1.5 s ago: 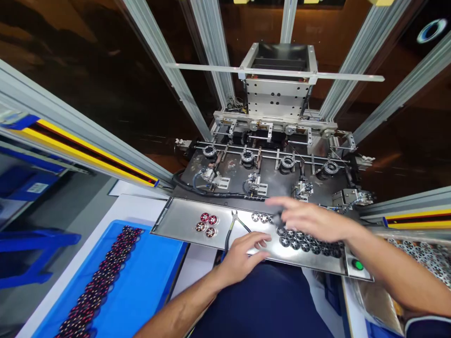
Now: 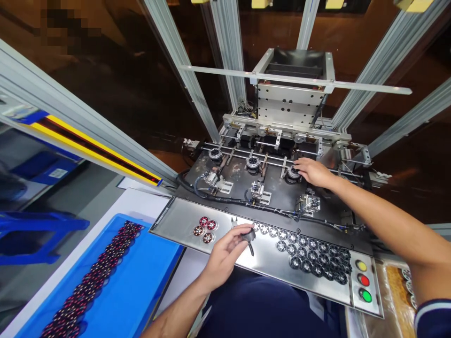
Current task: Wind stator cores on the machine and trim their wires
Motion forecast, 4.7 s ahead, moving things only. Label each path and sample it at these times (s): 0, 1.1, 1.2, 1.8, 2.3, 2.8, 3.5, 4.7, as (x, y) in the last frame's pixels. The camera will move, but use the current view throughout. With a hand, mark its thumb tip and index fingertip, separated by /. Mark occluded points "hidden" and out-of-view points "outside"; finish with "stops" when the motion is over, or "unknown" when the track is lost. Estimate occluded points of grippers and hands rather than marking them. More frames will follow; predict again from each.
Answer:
bare dark stator core: (249, 235) (248, 277) (252, 288) (351, 180) (340, 184) (341, 184) hidden (342, 182)
left hand: (247, 241)/(250, 232) (249, 284)/(253, 260) (250, 289)/(259, 274) (213, 233)/(202, 211) (187, 235)/(177, 226) (187, 233)/(180, 225) (183, 234)/(179, 227) (241, 160)/(241, 145)
right hand: (301, 174)/(292, 171) (260, 282)/(246, 271) (265, 285)/(252, 284) (340, 180)/(335, 184) (340, 184)/(339, 180) (340, 186)/(339, 180) (336, 187)/(318, 174) (312, 178)/(294, 175)

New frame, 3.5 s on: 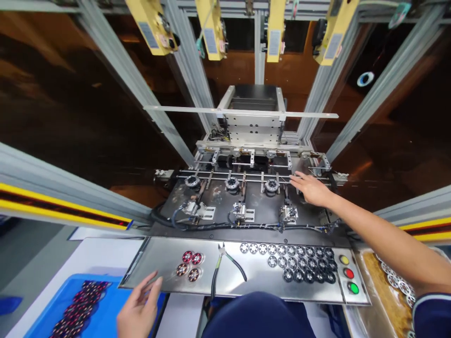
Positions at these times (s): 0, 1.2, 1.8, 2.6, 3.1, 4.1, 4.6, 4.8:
left hand: (163, 278)/(157, 272) (218, 184)/(216, 169) (192, 189)/(195, 177) (176, 263)/(159, 255) (180, 262)/(168, 253) (182, 260)/(179, 252) (181, 260)/(181, 253) (181, 260)/(184, 255)
right hand: (306, 192)/(290, 184) (286, 188)/(271, 188) (293, 203)/(285, 189) (343, 302)/(355, 287) (345, 280)/(351, 269) (340, 275)/(347, 262) unknown

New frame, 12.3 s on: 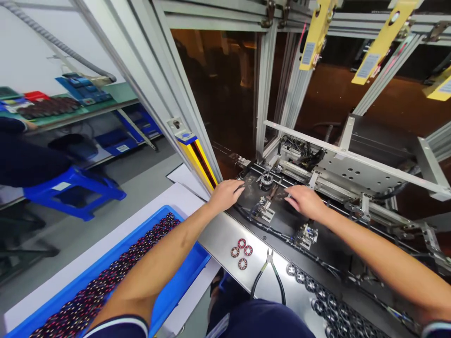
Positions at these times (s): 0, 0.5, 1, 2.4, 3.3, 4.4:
left hand: (243, 191)/(245, 186) (258, 187)/(264, 181) (262, 190)/(269, 182) (295, 216)/(303, 203) (292, 217)/(305, 204) (343, 246)/(351, 230)
right hand: (288, 201)/(286, 196) (267, 185)/(269, 181) (270, 172)/(272, 172) (303, 198)/(305, 199) (336, 215)/(338, 216) (347, 213)/(349, 211)

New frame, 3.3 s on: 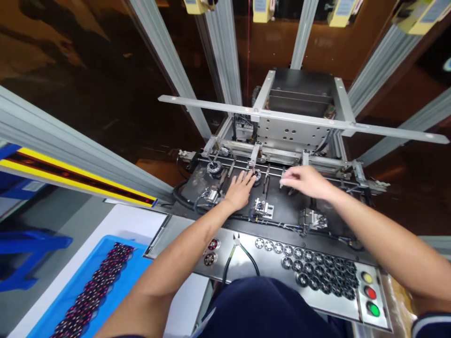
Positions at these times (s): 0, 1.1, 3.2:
left hand: (247, 195)/(256, 178) (297, 204)/(301, 187) (331, 213)/(348, 199)
right hand: (281, 179)/(284, 179) (299, 172)/(301, 170) (352, 193)/(353, 193)

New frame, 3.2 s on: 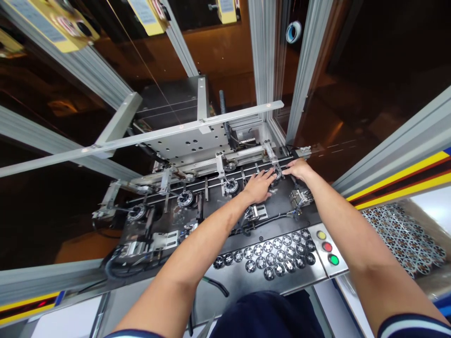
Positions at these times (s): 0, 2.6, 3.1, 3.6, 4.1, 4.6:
copper-wound stator: (150, 311) (150, 311) (150, 311) (141, 316) outside outside

